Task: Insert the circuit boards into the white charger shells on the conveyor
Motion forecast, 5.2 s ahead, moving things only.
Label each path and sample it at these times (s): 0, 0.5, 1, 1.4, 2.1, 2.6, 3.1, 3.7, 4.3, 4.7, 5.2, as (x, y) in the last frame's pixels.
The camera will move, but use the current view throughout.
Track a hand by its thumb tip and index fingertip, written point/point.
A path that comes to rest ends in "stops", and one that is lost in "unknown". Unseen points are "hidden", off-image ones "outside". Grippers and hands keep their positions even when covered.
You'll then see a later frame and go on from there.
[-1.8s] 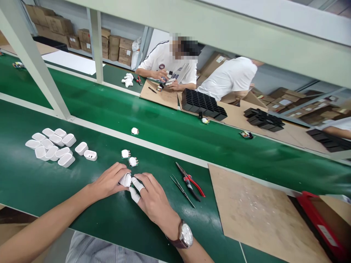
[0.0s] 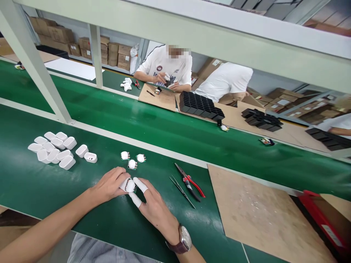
white charger shell: (125, 184) (124, 183) (122, 183) (138, 183) (131, 124) (137, 132) stops
white charger shell: (90, 157) (90, 157) (90, 157) (90, 157) (90, 157) (92, 157) (126, 180) (123, 184) (127, 179) (126, 182) (125, 182)
circuit board with white cap: (141, 158) (141, 158) (141, 158) (141, 158) (143, 156) (145, 174) (147, 183) (139, 185) (137, 185) (133, 185) (130, 182)
left hand: (131, 190)/(130, 178) (129, 191)/(130, 180) (126, 188)/(126, 179) (127, 188)/(129, 191) (120, 126)/(118, 127) (99, 162)/(102, 151) (129, 197)/(137, 171) (127, 190)/(134, 181) (128, 184)/(133, 168) (127, 187)/(133, 168) (127, 188)/(132, 169)
right hand: (136, 194)/(133, 178) (130, 194)/(129, 178) (130, 189)/(124, 178) (144, 180)/(140, 169) (147, 166)/(143, 155) (148, 179)/(145, 170) (152, 187)/(147, 175) (143, 191)/(142, 176) (142, 192)/(140, 177) (140, 192)/(136, 174) (134, 192)/(131, 175)

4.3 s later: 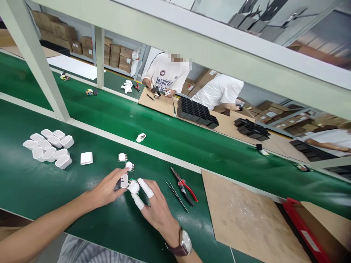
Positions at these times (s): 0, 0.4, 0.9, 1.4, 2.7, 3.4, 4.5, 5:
white charger shell: (124, 180) (122, 184) (121, 184) (125, 186) (130, 189) (126, 129) (137, 134) (137, 134)
white charger shell: (87, 158) (87, 158) (87, 158) (87, 158) (87, 158) (87, 158) (129, 183) (120, 185)
circuit board with white cap: (134, 187) (130, 187) (127, 184) (127, 185) hidden hidden hidden hidden
circuit board with white cap: (129, 167) (129, 167) (129, 167) (129, 167) (129, 167) (129, 167) (134, 182) (133, 184)
left hand: (125, 186)/(131, 170) (123, 188)/(130, 170) (124, 190)/(130, 171) (123, 191)/(129, 171) (126, 190)/(129, 187) (123, 132)/(118, 131) (127, 187)/(134, 171) (124, 198)/(129, 172)
right hand: (138, 195)/(138, 179) (136, 194)/(133, 177) (131, 194)/(128, 177) (126, 194)/(123, 182) (138, 183)/(134, 173) (140, 183)/(138, 172) (138, 187)/(136, 175) (137, 191)/(136, 179)

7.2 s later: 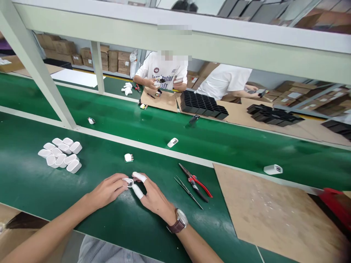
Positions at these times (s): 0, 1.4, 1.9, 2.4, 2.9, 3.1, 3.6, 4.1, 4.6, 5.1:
white charger shell: (128, 183) (161, 145) stops
white charger shell: (74, 166) (74, 166) (74, 166) (71, 166) (120, 173) (126, 178) (125, 178) (125, 180) stops
circuit board with white cap: (129, 158) (129, 158) (129, 158) (129, 162) (135, 174) (137, 177) (133, 180) stops
circuit board with white cap: (91, 121) (114, 130) (115, 159) stops
left hand: (125, 188)/(129, 187) (118, 131)/(116, 126) (108, 157)/(108, 151) (71, 170)/(70, 169) (126, 178)/(120, 180) (133, 194)/(129, 174) (125, 182)/(130, 167) (126, 184)/(132, 170) (128, 186)/(132, 169) (127, 188)/(132, 169)

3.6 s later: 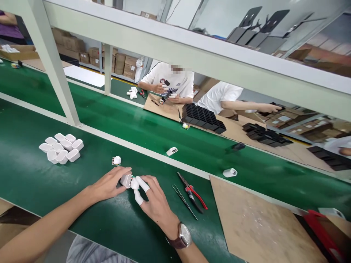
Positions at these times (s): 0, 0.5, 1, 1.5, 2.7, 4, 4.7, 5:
white charger shell: (126, 180) (127, 183) (129, 183) (131, 187) (127, 159) (195, 154) stops
white charger shell: (73, 155) (73, 155) (73, 155) (73, 155) (73, 155) (106, 165) (126, 177) (126, 178)
circuit board with white cap: (116, 161) (116, 161) (116, 161) (116, 161) hidden (136, 181) (135, 179) (133, 179)
left hand: (125, 185)/(132, 170) (125, 187)/(133, 173) (127, 189)/(133, 172) (126, 191)/(133, 172) (133, 156)/(130, 157) (108, 173)/(107, 172) (128, 185)/(132, 165) (127, 184)/(132, 166)
right hand: (139, 189)/(135, 177) (137, 191)/(131, 174) (131, 191)/(128, 182) (132, 192)/(127, 188) (146, 183)/(141, 172) (148, 191)/(136, 178) (139, 184)/(137, 176) (138, 185)/(134, 178)

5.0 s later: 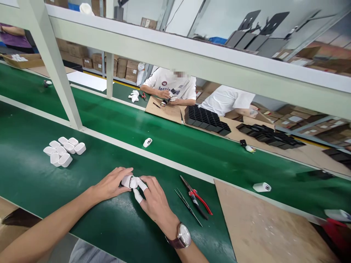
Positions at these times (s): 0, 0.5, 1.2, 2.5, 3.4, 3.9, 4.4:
white charger shell: (127, 181) (130, 184) (131, 185) (136, 173) hidden hidden (155, 140)
left hand: (128, 188)/(133, 169) (129, 191)/(133, 175) (130, 192)/(133, 174) (134, 170)/(133, 171) unknown
right hand: (139, 188)/(135, 182) (134, 192)/(131, 183) (132, 192)/(128, 185) (147, 183)/(148, 182) (139, 185)/(143, 184) (170, 151)/(175, 151) (142, 161)/(144, 146)

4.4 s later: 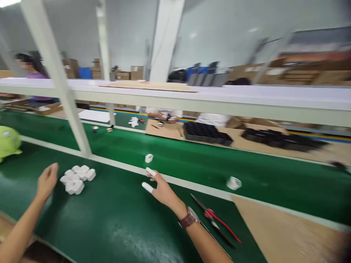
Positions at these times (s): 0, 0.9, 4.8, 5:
left hand: (65, 164)/(63, 163) (71, 170)/(74, 169) unknown
right hand: (145, 182)/(145, 166) (104, 194)/(107, 172) (152, 186)/(160, 189) (160, 181)/(162, 188)

